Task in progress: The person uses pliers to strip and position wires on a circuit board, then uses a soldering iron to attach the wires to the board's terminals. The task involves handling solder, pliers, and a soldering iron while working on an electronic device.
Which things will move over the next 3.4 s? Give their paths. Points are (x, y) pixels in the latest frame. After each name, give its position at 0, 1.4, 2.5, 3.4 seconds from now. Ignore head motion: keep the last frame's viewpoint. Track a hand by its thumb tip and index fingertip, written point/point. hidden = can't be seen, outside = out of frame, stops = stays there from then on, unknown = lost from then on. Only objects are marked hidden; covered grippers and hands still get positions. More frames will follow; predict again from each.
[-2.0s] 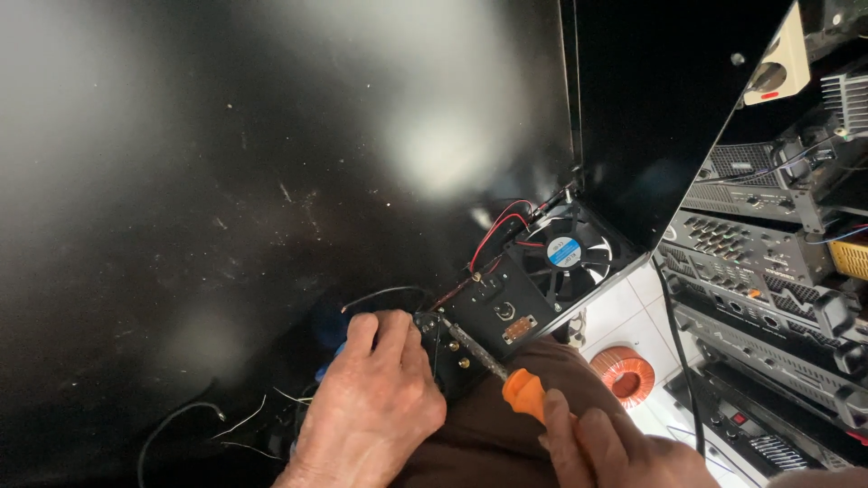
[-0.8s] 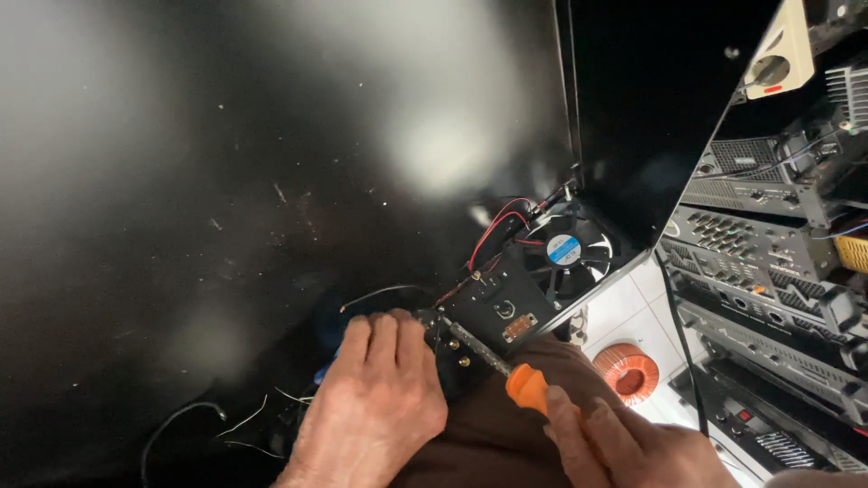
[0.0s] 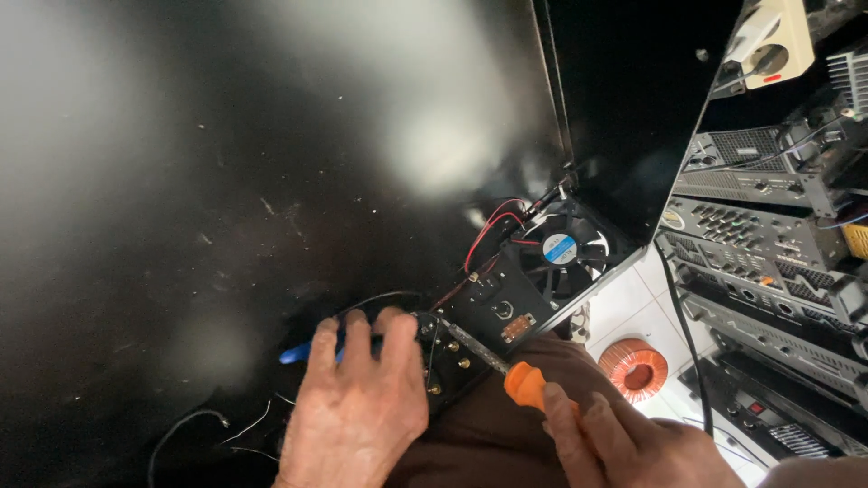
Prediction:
left hand: (397, 344)/(385, 324) (420, 361)/(405, 365) (446, 348)/(431, 347) (459, 347)/(446, 330)
right hand: (575, 426)/(552, 384) (599, 416)/(553, 383) (593, 415)/(552, 386) (589, 408)/(562, 385)

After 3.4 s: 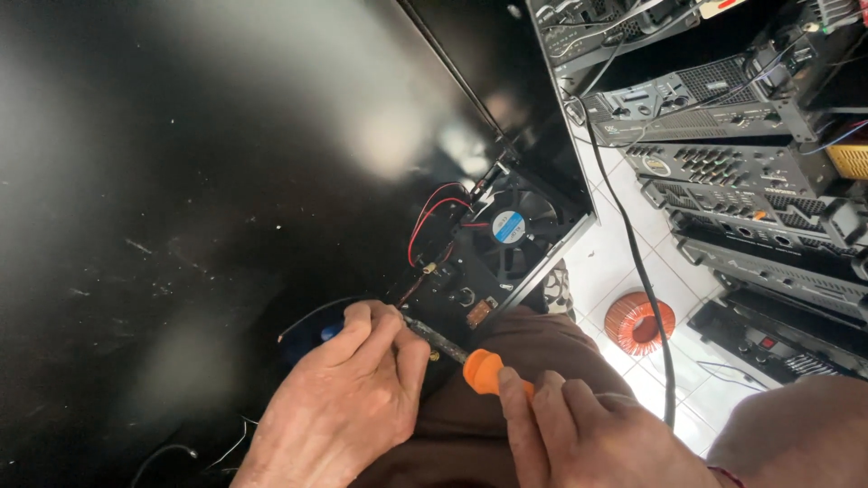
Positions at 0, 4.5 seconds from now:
left hand: (399, 347)/(388, 330) (375, 331)/(375, 334)
right hand: (543, 388)/(512, 369) (418, 482)/(429, 468)

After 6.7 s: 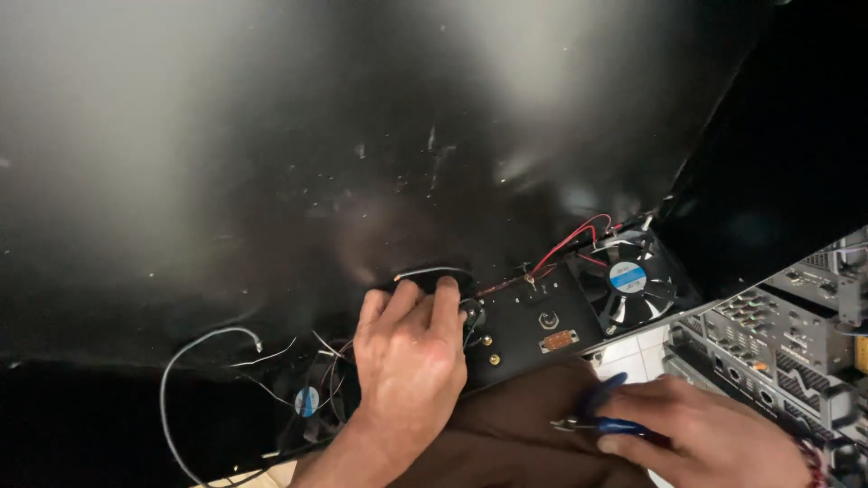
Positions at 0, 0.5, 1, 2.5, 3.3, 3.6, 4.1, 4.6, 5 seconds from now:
blue-handled cutting pliers: (599, 413) (574, 401) (566, 394) (643, 411) (552, 358) (526, 337) (520, 325) (518, 334) (517, 342)
left hand: (456, 302)/(448, 287) (446, 293)/(448, 301) (455, 331)/(458, 317) (473, 278)/(483, 274) (464, 407)/(476, 359) (485, 408)/(490, 358) (485, 408)/(492, 368) (480, 399)/(484, 357) (477, 396)/(481, 363)
right hand: (602, 445)/(601, 434) (580, 430)/(591, 431) (573, 424)/(583, 421) (674, 454)/(643, 440) (530, 406)/(534, 324) (513, 359)/(510, 314) (508, 352)/(504, 313) (509, 346)/(501, 308) (506, 348)/(507, 307)

